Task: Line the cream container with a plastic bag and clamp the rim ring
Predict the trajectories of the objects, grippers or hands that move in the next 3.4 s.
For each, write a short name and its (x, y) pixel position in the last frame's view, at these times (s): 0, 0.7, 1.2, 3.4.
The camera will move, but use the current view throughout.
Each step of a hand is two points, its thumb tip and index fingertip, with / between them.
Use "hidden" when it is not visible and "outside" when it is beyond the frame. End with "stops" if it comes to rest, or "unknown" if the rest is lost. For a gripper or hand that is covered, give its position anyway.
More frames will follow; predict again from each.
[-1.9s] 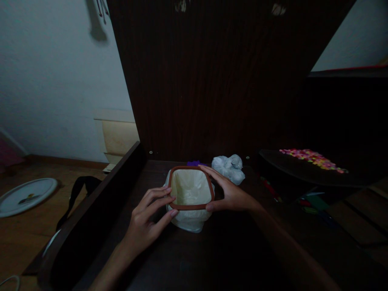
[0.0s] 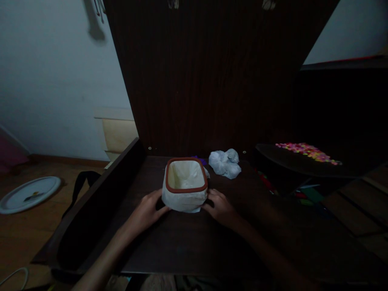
left hand: (170, 206)/(173, 196) (159, 183)/(156, 184) (163, 186)/(161, 170) unknown
right hand: (201, 203)/(200, 203) (211, 181)/(210, 176) (207, 195)/(204, 173) unknown

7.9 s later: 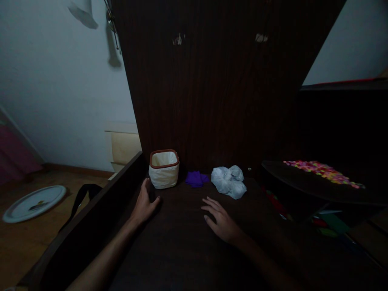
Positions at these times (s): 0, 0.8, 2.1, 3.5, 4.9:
left hand: (159, 194)/(149, 177) (187, 217)/(191, 202) (186, 222)/(192, 204) stops
right hand: (206, 217)/(200, 210) (206, 221)/(205, 204) stops

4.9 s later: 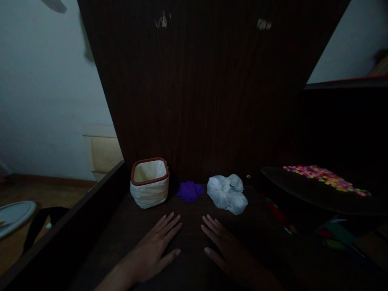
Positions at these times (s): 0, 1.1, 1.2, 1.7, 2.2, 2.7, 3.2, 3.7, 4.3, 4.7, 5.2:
cream square container: (150, 183) (150, 183) (150, 183) (150, 183) (150, 183) (150, 183) (150, 183) (152, 183) (187, 225) (204, 241) (202, 246)
brown rim ring: (150, 171) (150, 171) (150, 171) (150, 171) (150, 171) (150, 171) (150, 171) (151, 171) (186, 205) (203, 225) (203, 224)
translucent white plastic liner bag: (150, 184) (150, 184) (150, 184) (150, 184) (150, 184) (150, 184) (150, 184) (152, 185) (187, 226) (205, 241) (202, 245)
right hand: (206, 251)/(199, 227) (206, 251)/(199, 227) (205, 251)/(199, 227) (206, 251)/(199, 227) (205, 251)/(198, 227) (205, 251)/(198, 227) (205, 251)/(198, 227) (206, 250)/(199, 227) (210, 234)/(208, 193) (208, 279)/(200, 193) (213, 276)/(197, 191)

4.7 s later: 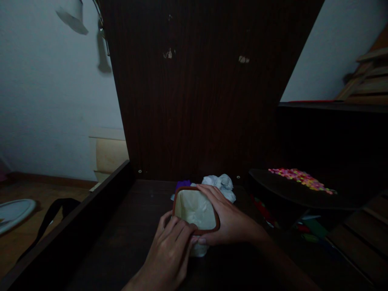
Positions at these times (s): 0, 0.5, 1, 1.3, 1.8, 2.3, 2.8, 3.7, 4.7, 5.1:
cream square container: (195, 219) (193, 222) (193, 224) (194, 226) (196, 229) (197, 231) (198, 236) stops
brown rim ring: (196, 210) (196, 211) (194, 212) (195, 213) (198, 210) (201, 199) (188, 207) (157, 183) (147, 209) (138, 233)
translucent white plastic liner bag: (196, 219) (193, 222) (193, 224) (194, 226) (196, 231) (198, 232) (196, 233) (196, 233) (197, 233) (199, 238)
left hand: (190, 240)/(200, 234) (188, 252)/(176, 185) (192, 250)/(182, 191) (191, 253)/(184, 193) (192, 256)/(186, 198) (194, 283)/(184, 193) (171, 255)/(165, 184) (151, 194)/(152, 195) (136, 228)/(139, 226) (125, 256)/(120, 258)
right hand: (197, 246)/(194, 186) (201, 245)/(192, 184) (200, 244)/(190, 188) (200, 245)/(193, 193) (200, 236)/(199, 194) (204, 231)/(202, 187) (193, 248)/(189, 192) (208, 249)/(201, 196) (220, 241)/(212, 240) (219, 229)/(213, 233)

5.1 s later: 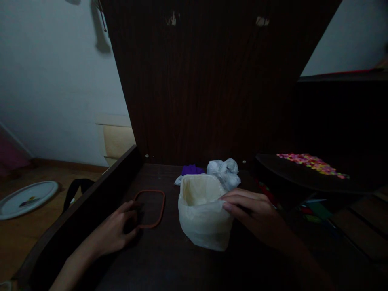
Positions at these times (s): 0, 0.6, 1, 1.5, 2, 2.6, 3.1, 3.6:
translucent white plastic liner bag: (205, 212) (214, 208) (206, 210) (202, 207) (206, 200) (211, 190) (212, 175) (197, 182)
left hand: (138, 226)/(134, 228) (184, 227)/(179, 188) (170, 212)/(179, 210) (165, 211)/(170, 201) (168, 203)/(163, 177) (157, 178)/(162, 159) (156, 159)/(157, 171) (172, 179)/(174, 161)
right hand: (224, 205)/(218, 209) (240, 167)/(229, 163) (256, 177)/(241, 174) (233, 204)/(223, 192) (252, 207)/(258, 190) (248, 200)/(255, 176) (264, 164)/(260, 166) (219, 177)/(212, 174)

